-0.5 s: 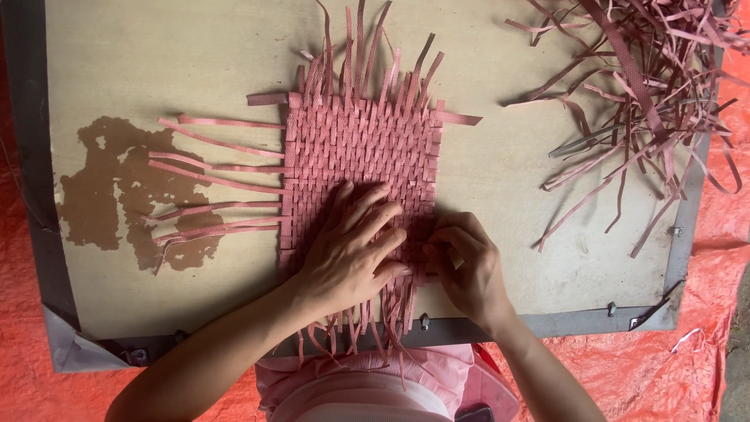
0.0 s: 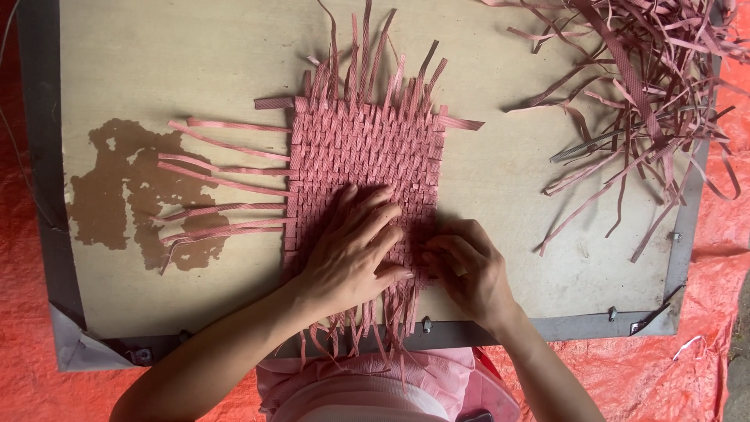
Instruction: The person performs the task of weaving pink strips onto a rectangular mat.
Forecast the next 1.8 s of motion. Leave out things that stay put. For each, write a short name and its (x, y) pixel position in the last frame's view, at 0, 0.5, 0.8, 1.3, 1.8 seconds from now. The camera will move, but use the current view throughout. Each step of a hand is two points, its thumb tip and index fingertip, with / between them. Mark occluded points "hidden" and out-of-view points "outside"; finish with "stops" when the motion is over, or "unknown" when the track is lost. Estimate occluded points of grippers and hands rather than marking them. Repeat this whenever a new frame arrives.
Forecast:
pink weaving strip: (425, 253) (404, 235) (400, 233) (396, 235) (419, 248)
left hand: (412, 273)/(397, 238) (393, 265)/(391, 243) (382, 265)/(389, 245) (380, 267)/(389, 241) (382, 258)/(395, 240)
right hand: (428, 252)/(430, 247) (397, 249)/(399, 248) (395, 243)/(396, 241) (397, 248)/(391, 244) (416, 249)/(418, 246)

